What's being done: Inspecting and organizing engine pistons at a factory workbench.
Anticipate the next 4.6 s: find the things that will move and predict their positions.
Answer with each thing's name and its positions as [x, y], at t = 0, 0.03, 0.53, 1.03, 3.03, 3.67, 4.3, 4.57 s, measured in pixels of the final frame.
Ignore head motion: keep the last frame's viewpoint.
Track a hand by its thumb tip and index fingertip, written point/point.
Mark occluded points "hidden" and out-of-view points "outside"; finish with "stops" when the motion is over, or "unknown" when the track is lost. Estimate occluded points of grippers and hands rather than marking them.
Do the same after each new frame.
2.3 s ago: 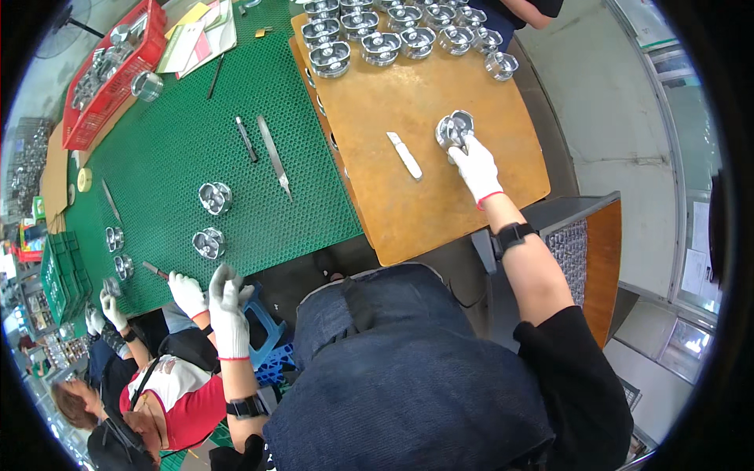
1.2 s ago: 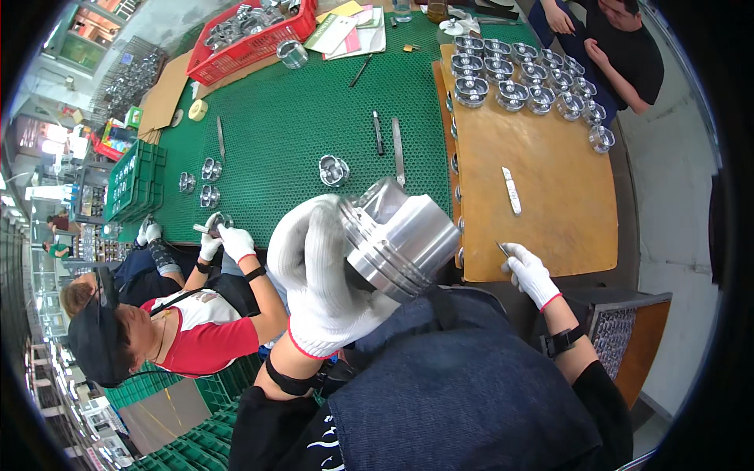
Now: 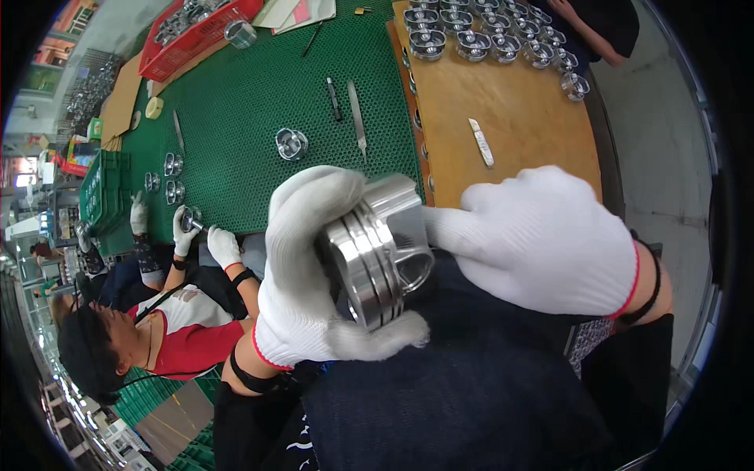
silver engine piston: [377, 251] [374, 247] [343, 202] [361, 205] [263, 192] hidden hidden hidden
silver engine piston: [538, 54] [538, 54] [538, 54] [538, 54] [539, 66] [527, 147] [473, 163] [386, 192]
silver engine piston: [564, 61] [564, 61] [564, 61] [564, 61] [561, 64] [529, 114] [521, 113] [521, 113]
thin metal deburring tool: hidden hidden [430, 172] hidden hidden hidden [506, 180] [493, 208]
left hand: [415, 334]/[331, 177] [418, 331]/[325, 180] [373, 241]/[327, 136] [411, 306]/[333, 139] [274, 210]/[275, 195] [322, 296]/[320, 289] [347, 229]/[336, 181] [416, 267]/[326, 122]
right hand: [477, 230]/[434, 218] [475, 236]/[430, 229] [499, 183]/[452, 151] [443, 222]/[416, 207] [552, 68]/[547, 69] [523, 136]/[521, 136] [488, 194]/[486, 181] [447, 234]/[434, 200]

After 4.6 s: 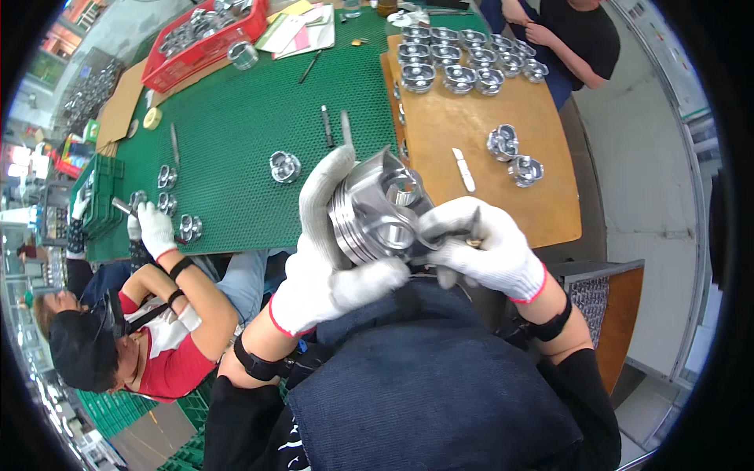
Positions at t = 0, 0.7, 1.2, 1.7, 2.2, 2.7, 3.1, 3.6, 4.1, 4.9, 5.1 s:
silver engine piston: [379, 212] [263, 241] [293, 275] [339, 317] [270, 293] [339, 273] [321, 270] [264, 230] [267, 207] [145, 262] [145, 262]
thin metal deburring tool: [474, 230] [437, 244] [528, 203] hidden hidden hidden hidden [442, 235] [462, 247] hidden hidden
left hand: [404, 280]/[326, 149] [205, 270]/[267, 199] [217, 301]/[315, 221] [380, 373]/[302, 229] [134, 307]/[180, 211] [370, 333]/[310, 209] [375, 307]/[303, 224] [258, 233]/[263, 222] [267, 216]/[266, 209] [304, 291]/[301, 280] [323, 269]/[316, 253]
right hand: [432, 253]/[420, 223] [453, 254]/[434, 237] [527, 221]/[501, 189] [427, 266]/[381, 257] [431, 227]/[375, 192] [421, 240]/[383, 226] [385, 288]/[357, 271] [454, 250]/[445, 237] [467, 261]/[464, 246] [513, 185]/[513, 171] [516, 192]/[513, 183]

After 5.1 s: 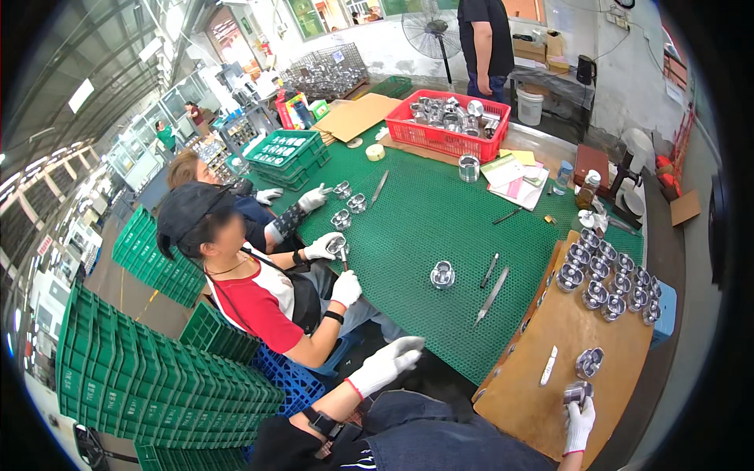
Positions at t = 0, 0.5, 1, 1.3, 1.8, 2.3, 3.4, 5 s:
silver engine piston: [577, 394] [446, 340] [348, 292] [353, 279] [397, 295] [429, 325] [438, 321] [398, 273]
thin metal deburring tool: hidden [479, 369] [480, 366] [504, 387] [510, 385] [473, 354] hidden [499, 414]
left hand: [420, 353]/[422, 341] [433, 337]/[458, 304] [331, 295]/[380, 281] [388, 327]/[326, 253] [416, 342]/[369, 267] [413, 355]/[426, 291] [421, 334]/[446, 295] [390, 279]/[394, 273]
right hand: [572, 404]/[576, 396] [468, 375]/[466, 361] [485, 374]/[487, 373] [510, 393]/[508, 397] [512, 393]/[507, 396] [510, 369]/[493, 340] [516, 348]/[506, 322] [498, 425]/[503, 416]

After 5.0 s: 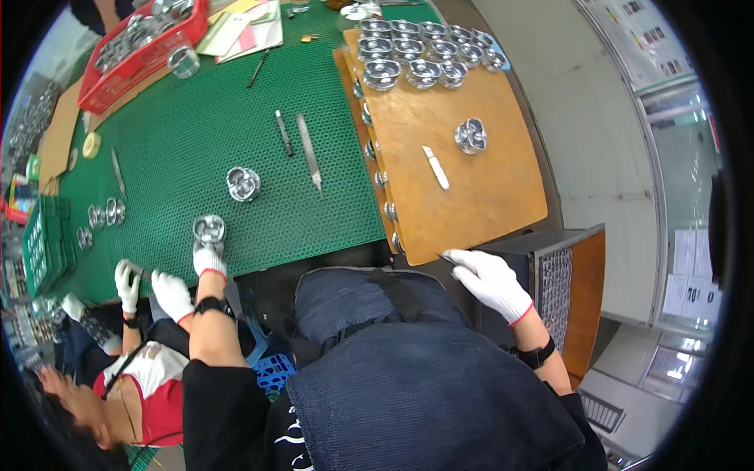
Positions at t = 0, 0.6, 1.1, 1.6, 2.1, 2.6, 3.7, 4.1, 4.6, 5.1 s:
silver engine piston: [209, 231] [137, 272] stops
silver engine piston: [471, 135] [465, 134] [381, 217] [375, 264] [302, 283] [463, 363] [488, 338] [453, 317] [226, 237] [194, 246]
thin metal deburring tool: [447, 258] [443, 224] [435, 172] [430, 208] hidden hidden hidden hidden hidden hidden
left hand: [210, 238]/[207, 229] [289, 327]/[276, 315] [388, 265]/[284, 170] [391, 287]/[235, 227] [185, 332]/[309, 227] [469, 405]/[337, 253] [458, 388]/[332, 233] [423, 321]/[321, 226] [215, 230]/[217, 225] [210, 261]/[208, 251]
right hand: [458, 269]/[450, 255] [468, 148]/[465, 139] [421, 214]/[403, 198] [445, 218]/[429, 204] [448, 224]/[429, 210] [465, 271]/[434, 273] [463, 250]/[434, 243] [403, 263]/[376, 244] [597, 311]/[600, 289] [547, 153]/[543, 123]

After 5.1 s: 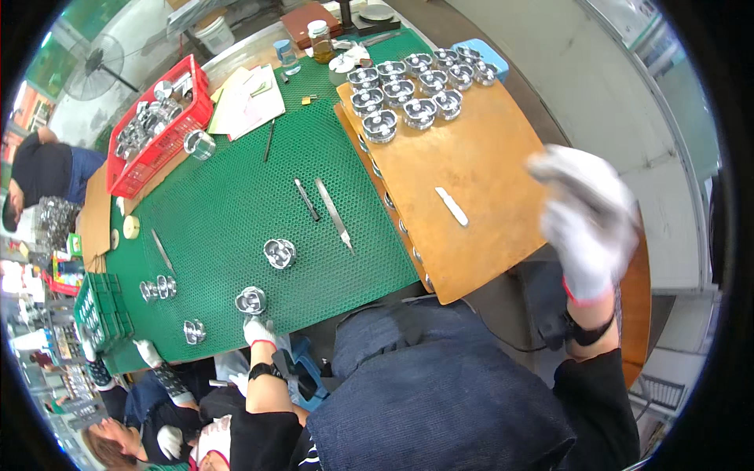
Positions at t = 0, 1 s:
silver engine piston: [419, 113] [444, 141]
silver engine piston: [447, 105] [440, 127]
left hand: [268, 312]/[266, 303] [351, 394]/[344, 389]
right hand: [547, 200]/[539, 169] [455, 133]/[456, 126]

